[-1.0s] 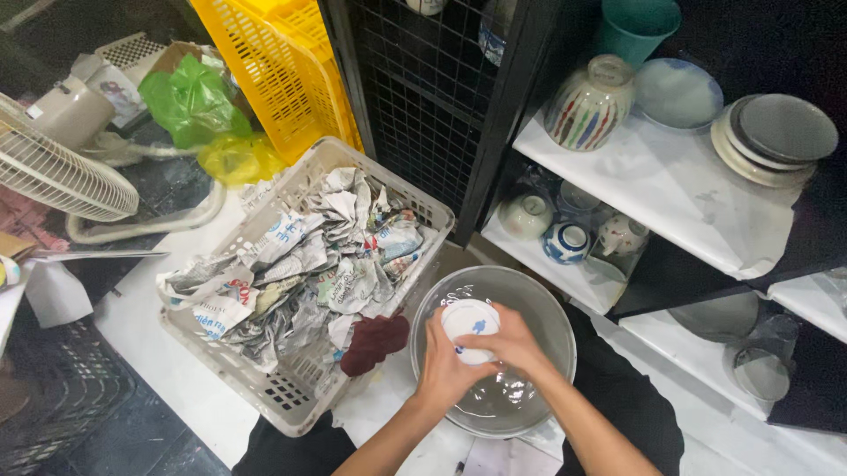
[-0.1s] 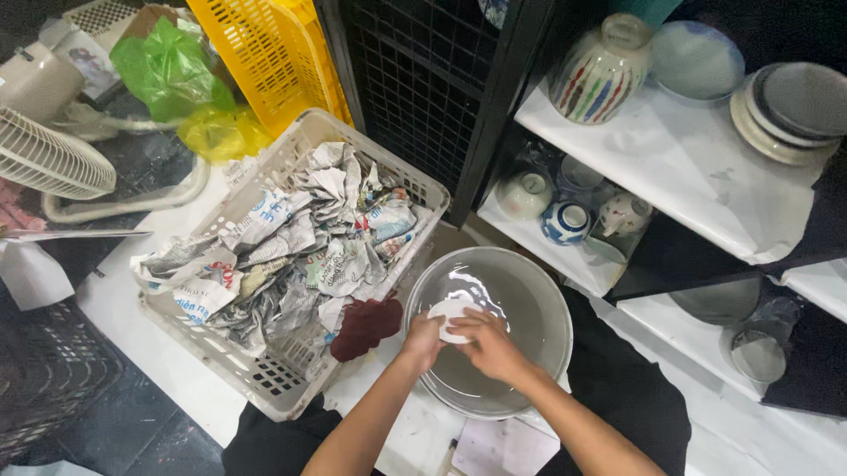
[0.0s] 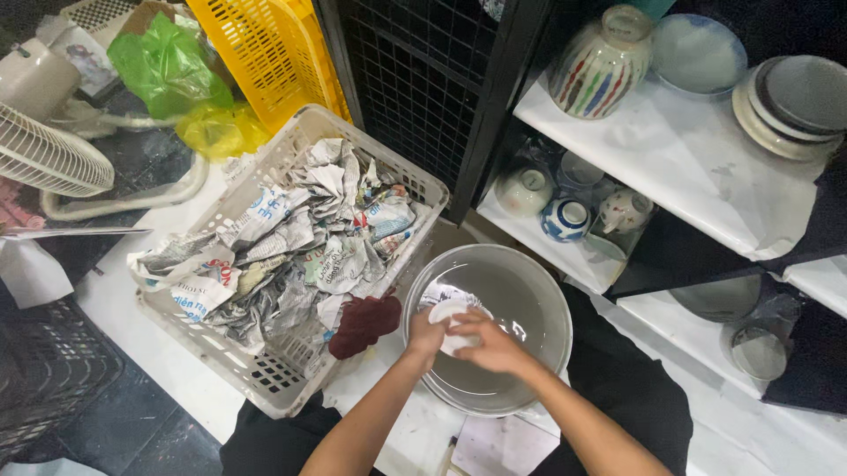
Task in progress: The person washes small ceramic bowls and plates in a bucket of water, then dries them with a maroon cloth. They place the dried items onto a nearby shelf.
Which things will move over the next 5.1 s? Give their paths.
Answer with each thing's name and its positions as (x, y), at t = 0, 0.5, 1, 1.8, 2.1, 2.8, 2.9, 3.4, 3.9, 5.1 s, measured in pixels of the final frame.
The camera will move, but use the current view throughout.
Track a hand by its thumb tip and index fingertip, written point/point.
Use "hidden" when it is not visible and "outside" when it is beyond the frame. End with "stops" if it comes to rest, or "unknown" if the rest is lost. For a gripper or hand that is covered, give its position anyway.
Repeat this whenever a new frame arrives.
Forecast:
small white ceramic plate: (454, 324) (470, 317) (464, 314) (466, 327) (467, 324) (475, 299) (480, 291) (505, 297) (486, 317) (486, 297)
left hand: (450, 317)/(448, 309) (462, 305)/(460, 309) (452, 299)/(451, 304) (450, 317)/(443, 308) (446, 325)/(444, 321) (454, 300)/(451, 295) (457, 299)/(454, 292) (464, 308)/(468, 291) (461, 325)/(460, 317) (449, 308)/(447, 296)
right hand: (458, 352)/(449, 328) (481, 299)/(486, 314) (468, 327)/(471, 303) (477, 329)/(479, 305) (485, 332)/(483, 310) (498, 302)/(499, 291) (504, 297)/(506, 284) (539, 311)/(544, 294) (509, 319)/(507, 308) (516, 295)/(518, 283)

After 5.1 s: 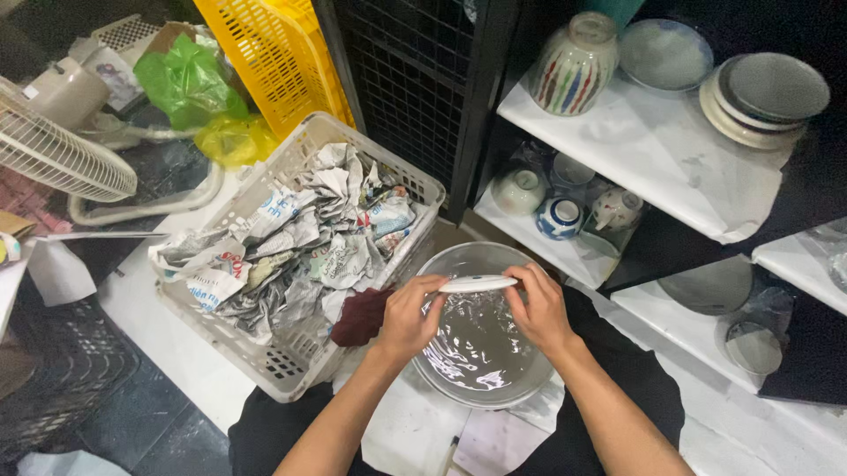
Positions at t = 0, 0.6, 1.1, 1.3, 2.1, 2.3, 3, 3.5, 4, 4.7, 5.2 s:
small white ceramic plate: (476, 284) (464, 291) (463, 313) (458, 287) (479, 313) (479, 321) (480, 323) (473, 320) (443, 244) hidden hidden
maroon cloth: (361, 316) (361, 316) (361, 316) (361, 316) (361, 316) (363, 316) (354, 244) (383, 233) (393, 287) (440, 285) (449, 275)
left hand: (441, 294)/(439, 282) (439, 301)/(433, 292) (442, 311)/(440, 301) (436, 299)/(434, 285) (449, 312)/(454, 304) (460, 321)/(457, 308) (458, 305)/(463, 309) (452, 313)/(465, 300) (391, 268)/(412, 257) (419, 285)/(426, 261) (413, 283)/(422, 259)
right hand: (506, 283)/(508, 272) (489, 294)/(495, 287) (483, 309)/(494, 309) (484, 296)/(490, 293) (393, 307)/(393, 289) (381, 312)/(391, 304) (355, 288)/(373, 283) (368, 194)/(400, 201) (425, 377)/(426, 351) (447, 277)/(465, 229) (496, 240)/(492, 237)

